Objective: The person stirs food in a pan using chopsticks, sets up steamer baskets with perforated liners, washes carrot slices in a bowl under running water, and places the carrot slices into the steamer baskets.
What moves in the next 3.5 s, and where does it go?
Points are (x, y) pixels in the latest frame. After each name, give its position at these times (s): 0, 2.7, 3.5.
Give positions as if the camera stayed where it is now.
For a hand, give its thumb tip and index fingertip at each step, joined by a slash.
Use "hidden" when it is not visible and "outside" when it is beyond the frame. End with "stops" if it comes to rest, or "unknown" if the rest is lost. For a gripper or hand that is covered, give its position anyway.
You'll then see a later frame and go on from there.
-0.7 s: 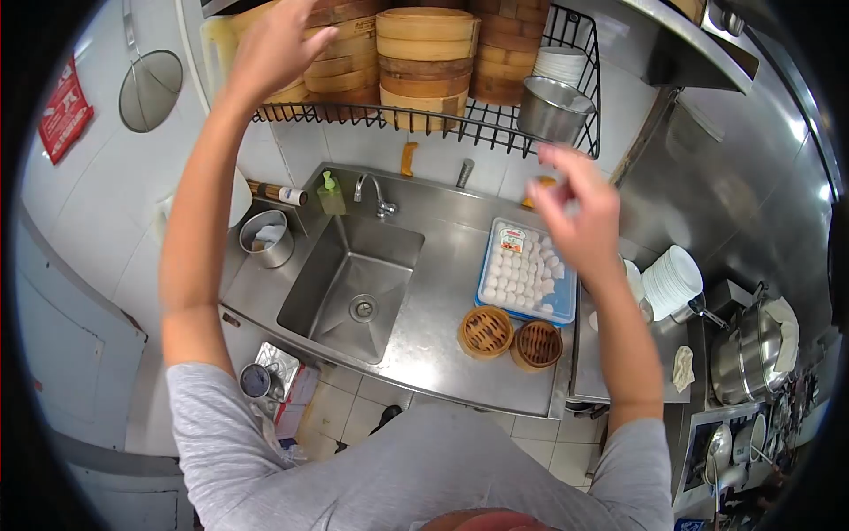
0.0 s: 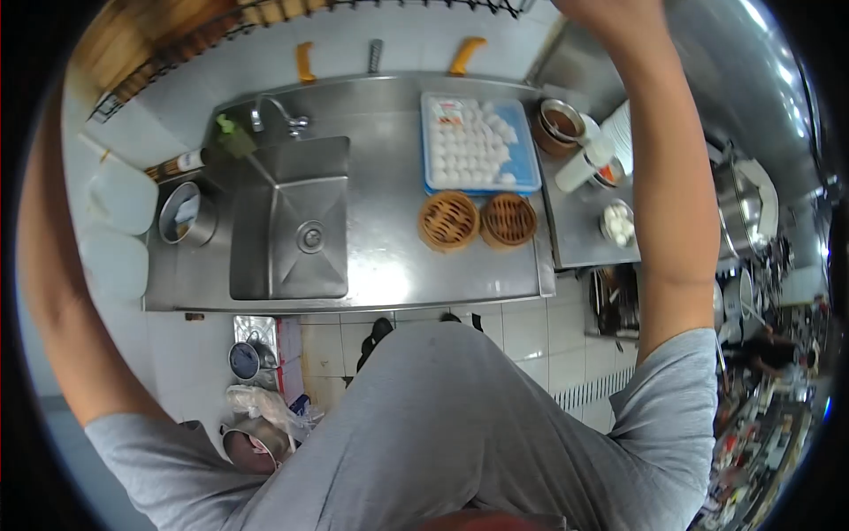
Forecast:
tan bamboo steamer basket: hidden (280, 196) (431, 278)
right hand: outside outside (493, 304)/(502, 288)

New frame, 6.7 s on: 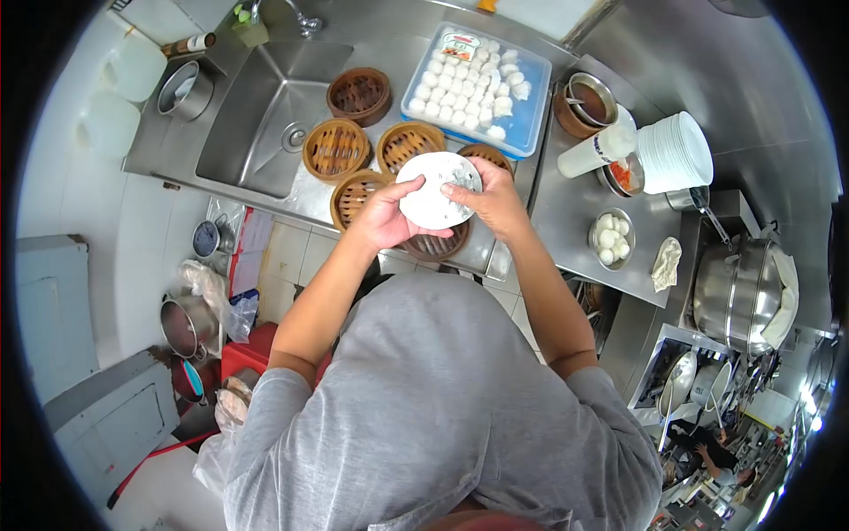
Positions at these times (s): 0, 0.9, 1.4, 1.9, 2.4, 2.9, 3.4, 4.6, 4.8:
stack of perforated metal liners: (438, 190) (357, 208) (370, 219) (387, 214) (383, 215) (346, 208) (309, 215) (282, 188) (273, 180)
left hand: (416, 177)/(444, 175) (347, 209)/(359, 189) (365, 220)/(374, 199) (376, 210)/(392, 196) (370, 209)/(385, 197) (325, 201)/(346, 191) (297, 209)/(315, 197) (264, 183)/(284, 174) (260, 169)/(283, 163)
right hand: (445, 186)/(451, 166) (432, 247)/(437, 226) (433, 246)/(445, 231) (489, 195)/(487, 195) (410, 213)/(418, 212) (436, 152)/(439, 160) (376, 199)/(379, 204) (304, 171)/(317, 172) (316, 147)/(318, 152)

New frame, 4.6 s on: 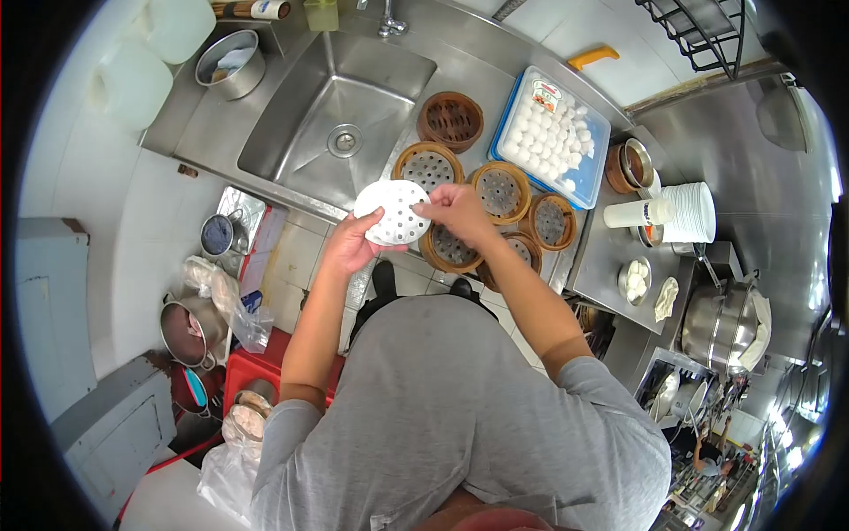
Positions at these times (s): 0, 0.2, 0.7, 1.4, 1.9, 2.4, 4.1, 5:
light yellow bamboo steamer basket: hidden hidden hidden outside outside hidden (535, 211) (535, 211)
stack of perforated metal liners: (391, 212) (382, 202) (396, 189) (532, 246) (417, 240) (342, 241) (532, 257) hidden
perforated metal liner disc: hidden (418, 184) (452, 121) stops
left hand: (377, 206)/(389, 196) (374, 188)/(391, 184) (386, 177)/(403, 175) (530, 234)/(538, 232) (400, 235)/(416, 214) (324, 233)/(343, 214) (528, 241)/(532, 235) (582, 284)/(576, 261)
right hand: (424, 200)/(431, 202) (439, 178)/(439, 183) (454, 156)/(453, 159) (545, 261)/(543, 252) unknown

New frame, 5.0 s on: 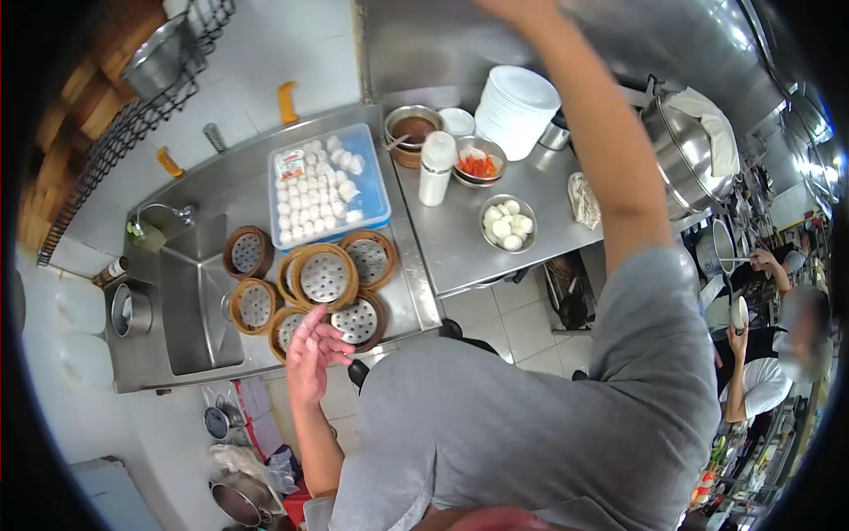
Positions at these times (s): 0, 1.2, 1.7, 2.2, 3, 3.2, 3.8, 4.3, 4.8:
steel bowl of carrot slices: hidden (482, 163) (502, 185) (269, 368) (172, 335) (176, 315) (188, 283) (182, 285) (181, 287)
left hand: (318, 327)/(329, 302) (471, 180)/(473, 184) (476, 203)/(474, 208) (259, 393)/(256, 375) (166, 355)/(169, 344) (168, 333)/(173, 325) (183, 295)/(189, 291) (181, 299)/(185, 291) (179, 302)/(184, 294)
right hand: (443, 12)/outside (554, 217)/(558, 215) (537, 234)/(535, 234) (377, 281)/(378, 281) (189, 199)/(195, 207) (188, 208)/(190, 206) (171, 266)/(175, 264) (168, 269)/(167, 269) (171, 271)/(168, 272)

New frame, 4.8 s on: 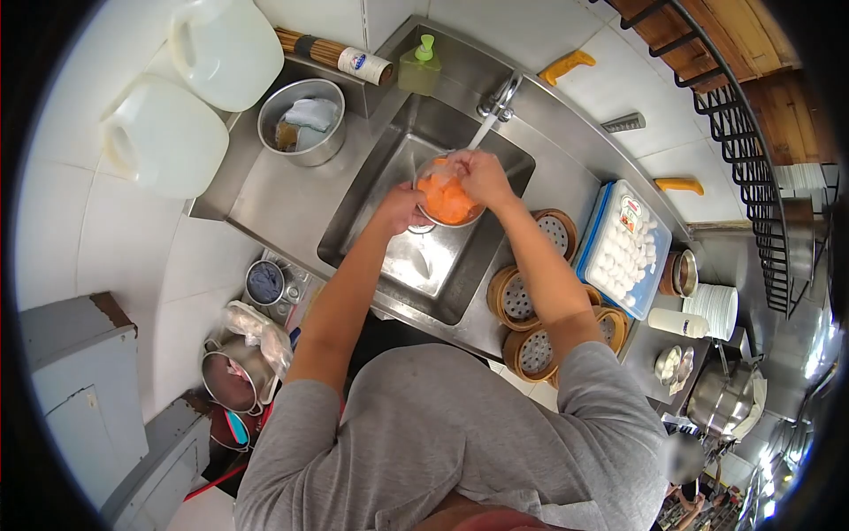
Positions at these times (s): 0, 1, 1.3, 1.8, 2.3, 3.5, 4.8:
perforated metal liner disc: (606, 329) (606, 329) (606, 329) hidden hidden (598, 334) (619, 357)
steel bowl of carrot slices: (450, 191) (443, 161) (448, 157) (442, 184) (423, 196) (648, 369) (653, 367)
chrome faucet handle: (503, 113) (503, 113) (503, 113) (503, 113) (505, 113) (530, 137) (530, 137)
left hand: (427, 200)/(428, 189) (445, 157)/(437, 153) (440, 159)/(433, 156) (418, 192)/(418, 186) (397, 204)/(400, 198) (606, 337)/(604, 304) (640, 385)/(644, 362)
right hand: (460, 166)/(450, 160) (429, 154)/(438, 140) (436, 155)/(438, 151) (488, 130)/(485, 122) (512, 110)/(495, 116) (643, 383)/(642, 389) (645, 359)/(651, 354)

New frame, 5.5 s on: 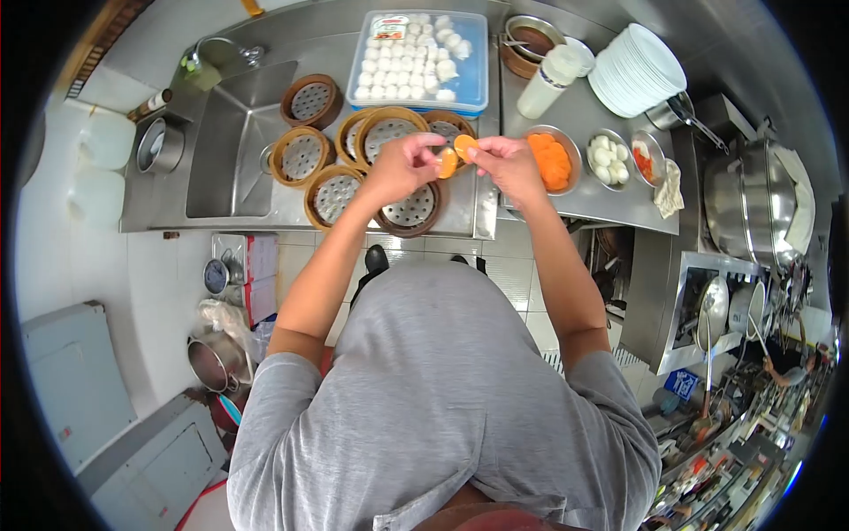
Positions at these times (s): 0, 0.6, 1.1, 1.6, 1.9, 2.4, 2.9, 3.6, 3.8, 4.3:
light yellow bamboo steamer basket: (391, 139) (391, 139) (391, 139) (391, 139) (391, 139) (391, 139) (391, 139) (393, 143) (423, 129) (594, 220)
perforated metal liner disc: (387, 138) (387, 138) (387, 138) (387, 138) (387, 138) (387, 138) (387, 138) (393, 145) (422, 130) (595, 222)
round carrot slice: (447, 162) (384, 154) (389, 153) (384, 155) (384, 155) (384, 155) (384, 155) (384, 155) (409, 138) (583, 225)
round carrot slice: (466, 147) (394, 134) (394, 134) (394, 134) (394, 134) (394, 134) (394, 134) (394, 134) (423, 117) (600, 212)
round carrot slice: hidden hidden hidden (405, 145) (402, 150) (407, 148) (407, 148) (407, 148) (436, 134) (604, 234)
round carrot slice: hidden hidden hidden hidden hidden hidden (501, 164) (347, 208) (342, 206) (367, 201)
left hand: (438, 168)/(440, 141) (374, 154)/(379, 118) (377, 149)/(383, 112) (384, 153)/(383, 112) (377, 153)/(378, 111) (384, 139)/(376, 90) (413, 171)/(407, 135) (346, 207)/(342, 182) (341, 203)/(337, 179) (367, 198)/(365, 172)
right hand: (468, 152)/(467, 152) (427, 122)/(431, 118) (546, 163)/(552, 159) (408, 144)/(410, 138) (408, 141)/(410, 141) (532, 158)/(541, 153) (504, 170)/(507, 168) (421, 143)/(433, 149) (457, 135)/(463, 144) (618, 241)/(609, 249)

